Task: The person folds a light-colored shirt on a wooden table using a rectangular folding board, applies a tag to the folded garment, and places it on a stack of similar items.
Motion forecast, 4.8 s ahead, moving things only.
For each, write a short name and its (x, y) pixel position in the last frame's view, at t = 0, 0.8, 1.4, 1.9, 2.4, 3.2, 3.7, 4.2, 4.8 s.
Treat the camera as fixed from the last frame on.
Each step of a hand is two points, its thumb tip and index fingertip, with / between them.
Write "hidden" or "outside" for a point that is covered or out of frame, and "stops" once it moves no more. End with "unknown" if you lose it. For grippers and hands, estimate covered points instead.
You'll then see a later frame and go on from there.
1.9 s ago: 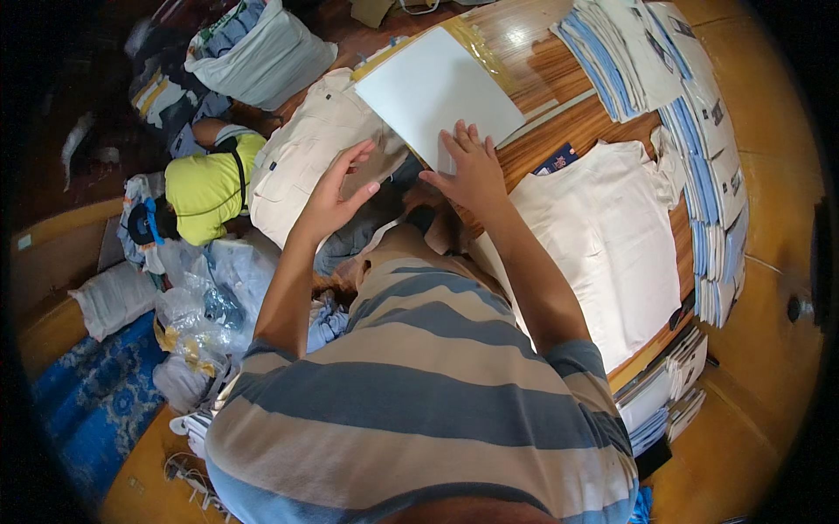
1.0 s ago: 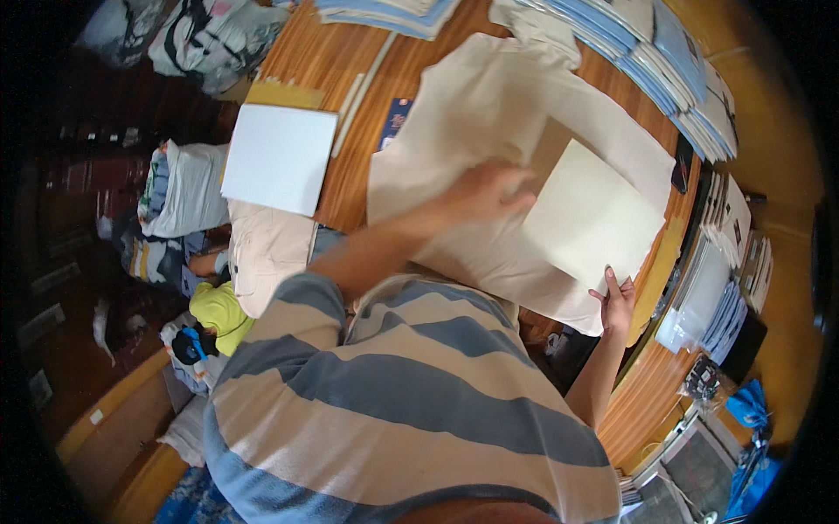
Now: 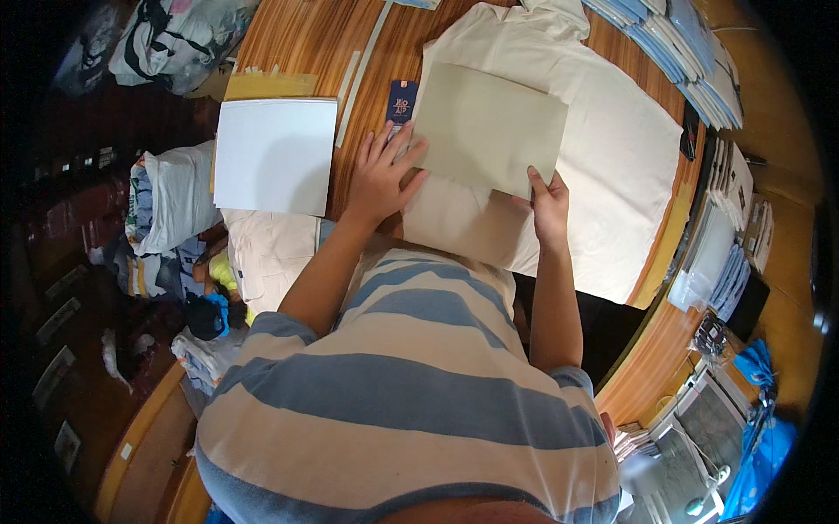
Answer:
cream shirt with hang tag: (564, 177) (564, 177) (543, 175) (554, 148) (578, 134) (582, 104) (538, 109) (561, 129) (562, 176)
rectangular folding board sheet: (489, 128) (441, 141) stops
left hand: (424, 173)/(426, 143) (419, 242)/(418, 224) (395, 254)/(391, 241) (429, 87)/(414, 81) (534, 118)/(544, 98) (505, 169)/(512, 149) (440, 158)/(423, 109) (406, 136)/(408, 103) (381, 173)/(384, 138)
right hand: (532, 167)/(529, 161) (526, 266)/(525, 288) (603, 302)/(597, 297) (669, 210)/(655, 206) (533, 115)/(539, 108) (525, 120)/(523, 98) (561, 0)/outside (621, 233)/(640, 218) (625, 209)/(633, 199)

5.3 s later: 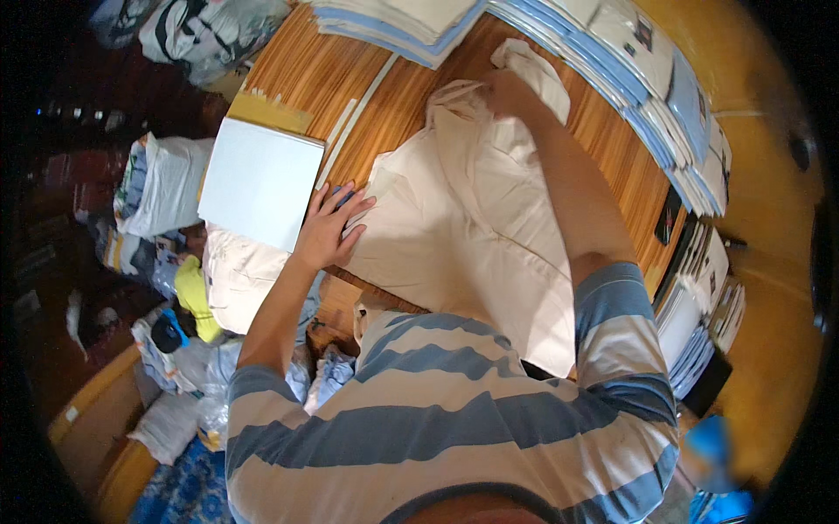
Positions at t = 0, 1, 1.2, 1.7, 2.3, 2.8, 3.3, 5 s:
cream shirt with hang tag: (472, 229) (508, 244) (497, 241) (485, 222) (496, 245) (492, 246) (496, 244) (473, 290)
left hand: (363, 228)/(371, 201) (428, 270)/(457, 252) (418, 265)/(449, 238) (377, 232)/(384, 184) (353, 242)/(382, 190) (339, 253)/(378, 224) (378, 158)/(364, 140) (357, 163)/(373, 153)
right hand: (481, 95)/(482, 81) (571, 330)/(591, 319) (579, 318)/(596, 313) (506, 67)/(511, 67) (562, 322)/(564, 308) (544, 336)/(545, 331) (587, 303)/(597, 294) (446, 377)/(453, 366)

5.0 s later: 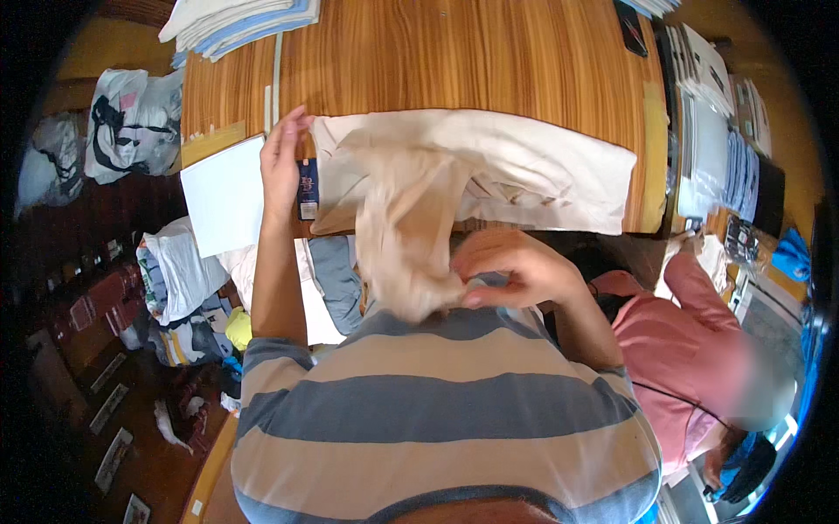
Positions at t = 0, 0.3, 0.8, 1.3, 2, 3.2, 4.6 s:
cream shirt with hang tag: (452, 170) (477, 170) (464, 171) (474, 165) (473, 173) (461, 158) (472, 149)
left hand: (290, 127)/(303, 112) (416, 179)/(406, 141) (360, 159)/(345, 127) (349, 153)/(322, 126) (406, 214)/(404, 203) (367, 171)/(382, 135) (371, 155)/(371, 119)
right hand: (466, 271)/(469, 257) (567, 200)/(573, 190) (595, 189)/(598, 180) (590, 170)/(605, 150) (609, 231)/(607, 226) (547, 235)/(551, 241) (526, 114)/(537, 118)

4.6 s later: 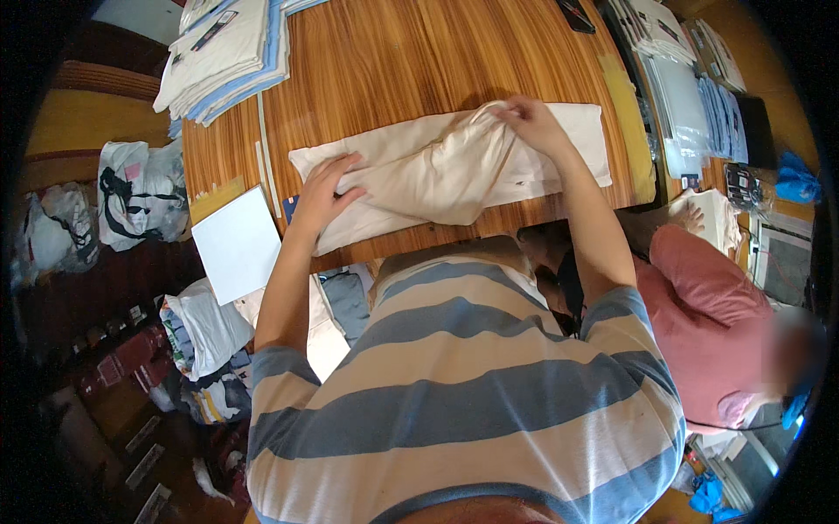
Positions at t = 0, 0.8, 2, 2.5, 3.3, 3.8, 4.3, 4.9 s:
cream shirt with hang tag: (452, 164) (463, 158) (463, 126) (447, 117) (458, 151) (428, 122) (497, 119) (482, 131)
rectangular folding board sheet: hidden hidden (369, 31) (388, 52) (415, 90) (394, 87) (469, 166) (481, 184)
left hand: (362, 189)/(356, 156) (412, 179)/(401, 148) (547, 236)/(551, 210) (444, 138)/(417, 121) (464, 203)/(475, 182) (392, 131)/(390, 131) (463, 125)/(449, 115) (457, 141)/(452, 152)
right hand: (494, 119)/(506, 121) (495, 141)/(495, 111) (566, 226)/(561, 193) (474, 93)/(480, 85) (534, 197)/(518, 164) (455, 104)/(468, 106) (543, 141)/(555, 142) (524, 153)/(517, 162)

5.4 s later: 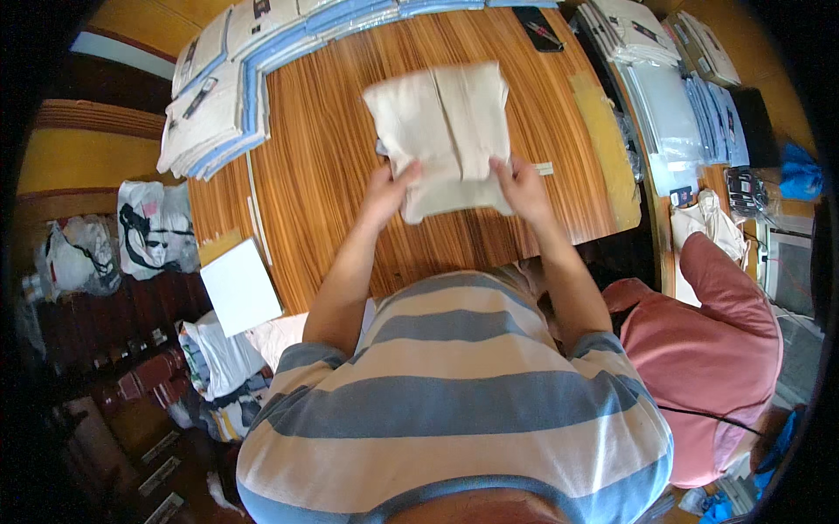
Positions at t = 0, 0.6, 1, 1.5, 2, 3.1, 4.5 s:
cream shirt with hang tag: (443, 138) (457, 202) (456, 206) (450, 208) (448, 206) (450, 202) (446, 212)
left hand: (417, 168)/(413, 175) (460, 154)/(441, 154) (452, 154)/(438, 159) (453, 155)/(443, 149) (431, 156)/(421, 157) (427, 164)/(416, 165) (452, 249)/(443, 255)
right hand: (490, 164)/(493, 174) (470, 152)/(479, 165) (467, 159)/(471, 170) (465, 165)/(470, 176) (464, 166)/(469, 178) (475, 171)/(482, 178) (471, 253)/(480, 255)

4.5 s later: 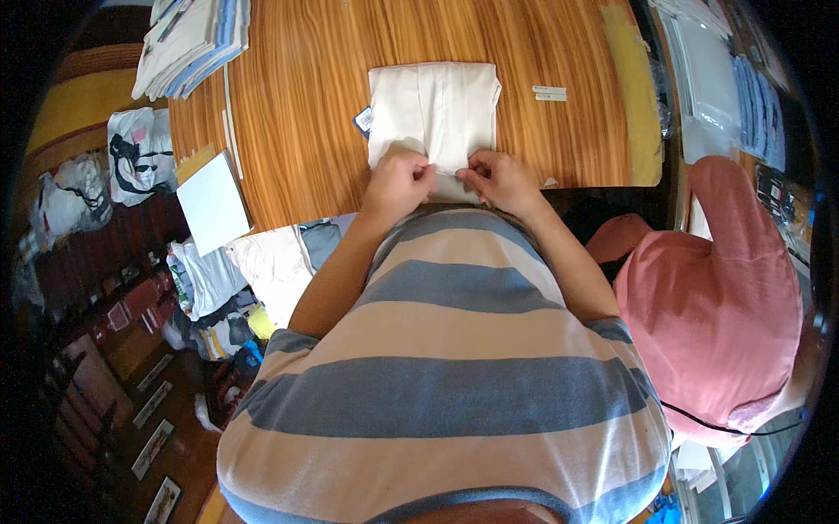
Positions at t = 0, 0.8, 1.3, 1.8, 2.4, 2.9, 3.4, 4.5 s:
cream shirt with hang tag: (435, 124) (430, 121) (432, 123) (437, 124) (445, 118) (445, 120) (445, 124) (453, 122)
left hand: (437, 167)/(427, 173) (425, 177)/(418, 176) (422, 173)/(412, 173) (392, 158)/(379, 157) (404, 179)/(403, 180) (393, 181)/(391, 173) (389, 189)/(385, 183) (400, 184)/(398, 188)
right hand: (459, 174)/(470, 178) (452, 176)/(465, 177) (455, 177)/(472, 176) (471, 168)/(485, 164) (507, 167)/(510, 166) (501, 175)/(510, 170) (506, 179)/(512, 174) (501, 198)/(515, 192)

